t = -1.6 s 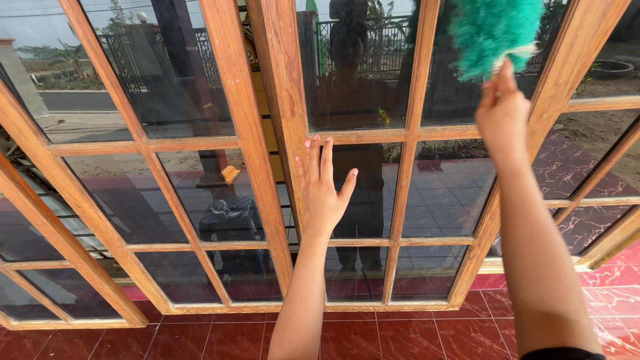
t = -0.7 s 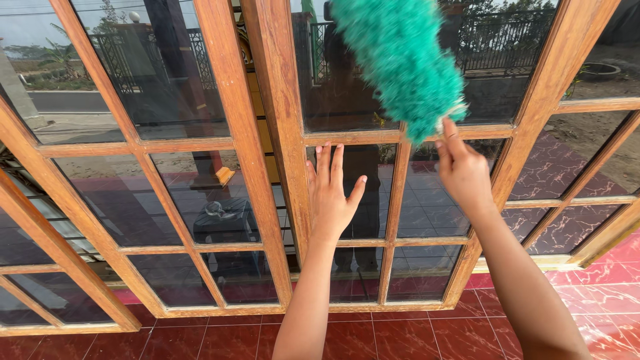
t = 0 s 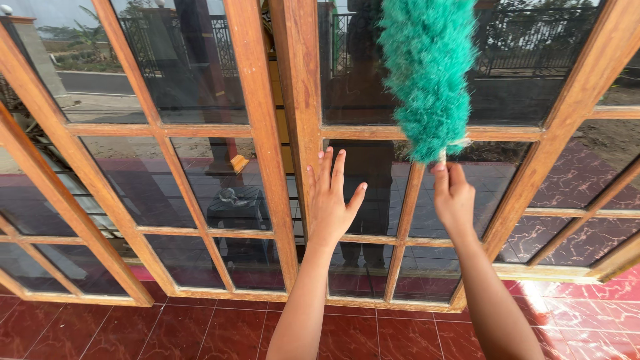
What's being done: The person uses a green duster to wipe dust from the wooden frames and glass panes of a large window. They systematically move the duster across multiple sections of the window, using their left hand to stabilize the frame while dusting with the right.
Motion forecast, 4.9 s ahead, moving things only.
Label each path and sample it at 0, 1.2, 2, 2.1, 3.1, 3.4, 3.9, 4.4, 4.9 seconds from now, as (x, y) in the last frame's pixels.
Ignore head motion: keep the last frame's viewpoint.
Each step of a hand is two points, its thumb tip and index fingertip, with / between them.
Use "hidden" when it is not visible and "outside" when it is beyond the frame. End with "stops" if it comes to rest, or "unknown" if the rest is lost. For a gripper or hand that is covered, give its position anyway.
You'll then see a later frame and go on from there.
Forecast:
green fluffy duster: (429, 75) (402, 91) (353, 74) (352, 76) (368, 80) (367, 90) (360, 102) (355, 109) (381, 87)
left hand: (365, 184)/(341, 150) (360, 205)/(332, 174) (312, 209)/(289, 174) (311, 209)/(289, 174) (318, 207)/(298, 171) (320, 204)/(300, 169) (329, 212)/(311, 178) (330, 216)/(312, 182) (324, 217)/(305, 184)
right hand: (440, 165)/(438, 171) (420, 171)/(424, 169) (351, 134)/(357, 155) (348, 135)/(356, 156) (373, 144)/(384, 158) (370, 149)/(381, 163) (363, 167)/(373, 178) (359, 178)/(369, 190) (384, 150)/(394, 161)

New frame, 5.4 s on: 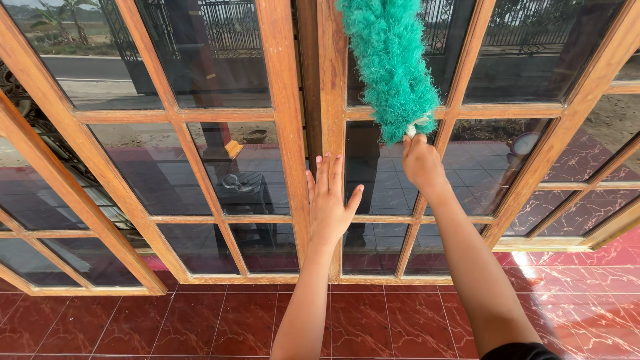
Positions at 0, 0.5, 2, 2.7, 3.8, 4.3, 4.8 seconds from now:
green fluffy duster: (393, 66) (391, 80) (394, 44) (424, 48) (492, 55) (474, 81) (481, 100)
left hand: (362, 187)/(338, 155) (385, 186)/(363, 153) (362, 186)/(337, 156) (370, 185)/(347, 153) (393, 178)/(373, 144) (403, 180)/(386, 146) (390, 181)/(369, 149)
right hand: (405, 138)/(415, 148) (409, 148)/(418, 159) (412, 110)/(408, 129) (440, 112)/(433, 132) (500, 115)/(489, 141) (483, 151)/(477, 176) (493, 179)/(487, 194)

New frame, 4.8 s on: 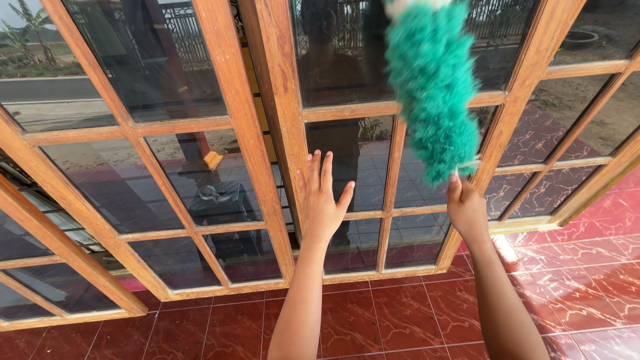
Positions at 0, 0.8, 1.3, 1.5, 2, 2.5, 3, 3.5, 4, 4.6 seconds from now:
green fluffy duster: (436, 98) (404, 64) (413, 78) (436, 50) (380, 69) (370, 95) (354, 57) (382, 53) (331, 54) (380, 51)
left hand: (353, 183)/(330, 153) (342, 178)/(319, 148) (347, 180)/(326, 150) (339, 182)/(316, 153) (336, 182)/(313, 152) (338, 185)/(314, 156) (311, 193)/(283, 165) (307, 194)/(279, 167) (309, 195)/(280, 167) (316, 190)/(290, 160)
right hand: (453, 173)/(451, 188) (410, 134)/(421, 139) (428, 157)/(435, 164) (436, 122)/(442, 132) (395, 141)/(406, 145) (404, 166)/(412, 170) (355, 118)/(362, 125) (377, 119)/(376, 130) (335, 126)/(339, 137) (393, 112)/(396, 128)

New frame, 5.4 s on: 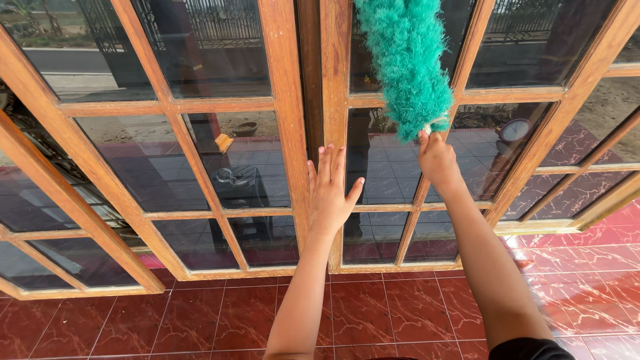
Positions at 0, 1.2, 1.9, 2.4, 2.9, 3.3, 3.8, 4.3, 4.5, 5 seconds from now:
green fluffy duster: (410, 68) (403, 94) (479, 52) (459, 34) (453, 45) (439, 62) (425, 103) (504, 31) (493, 39) (483, 52)
left hand: (362, 179)/(341, 146) (361, 185)/(340, 152) (355, 186)/(331, 155) (390, 180)/(368, 147) (411, 176)/(391, 145) (418, 171)/(398, 139) (420, 173)/(401, 141) (408, 176)/(388, 145) (404, 175)/(384, 145) (408, 172)/(390, 141)
right hand: (421, 134)/(428, 144) (417, 168)/(428, 175) (470, 131)/(479, 129) (467, 103)/(477, 112) (466, 117)/(476, 125) (462, 134)/(472, 141) (475, 175)/(484, 179) (511, 101)/(516, 112) (498, 111)/(505, 121) (493, 126)/(502, 136)

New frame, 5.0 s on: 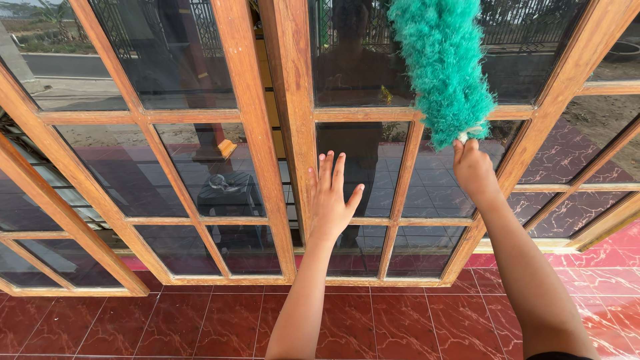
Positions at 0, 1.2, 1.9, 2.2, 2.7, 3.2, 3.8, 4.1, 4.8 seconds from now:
green fluffy duster: (445, 70) (431, 98) (425, 113) (412, 86) (386, 68) (360, 97) (349, 140) (343, 163) (353, 172)
left hand: (361, 185)/(342, 154) (360, 192)/(340, 161) (367, 193)/(345, 162) (364, 195)/(341, 164) (342, 197)/(316, 167) (336, 201)/(313, 172) (345, 214)/(329, 184) (354, 224)/(338, 193) (376, 224)/(357, 207)
right hand: (456, 143)/(467, 152) (450, 174)/(458, 184) (455, 187)/(462, 196) (450, 153)/(461, 156) (409, 127)/(423, 132) (383, 163)/(394, 175) (372, 214)/(380, 221) (364, 238)/(373, 247) (370, 258)/(374, 267)

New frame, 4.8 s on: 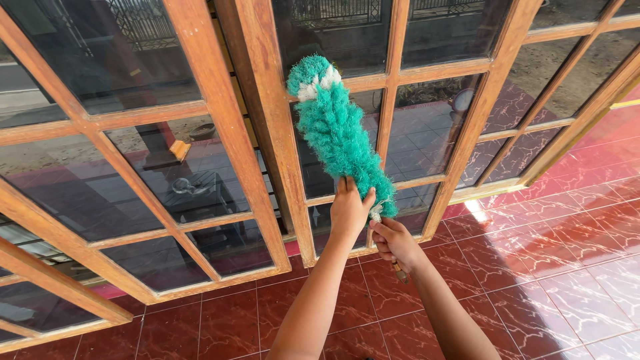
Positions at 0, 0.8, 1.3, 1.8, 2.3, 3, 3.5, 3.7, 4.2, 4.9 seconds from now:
green fluffy duster: (341, 143) (390, 132) (347, 139) (421, 159) (427, 85) (410, 99) (403, 133) (395, 134) (323, 144) (342, 104)
left hand: (373, 189)/(349, 177) (405, 187)/(384, 163) (373, 183)/(348, 165) (420, 203)/(405, 181) (389, 185)/(368, 158) (372, 196)/(355, 170) (368, 197)/(352, 173) (368, 198)/(351, 173) (364, 195)/(347, 173) (333, 195)/(316, 175)
right hand: (373, 222)/(379, 229) (396, 219)/(396, 231) (377, 216)/(368, 224) (406, 229)/(401, 236) (432, 170)/(428, 173) (427, 176)/(429, 173) (417, 204)/(419, 202) (403, 208)/(405, 216) (363, 226)/(365, 221) (378, 187)/(384, 186)

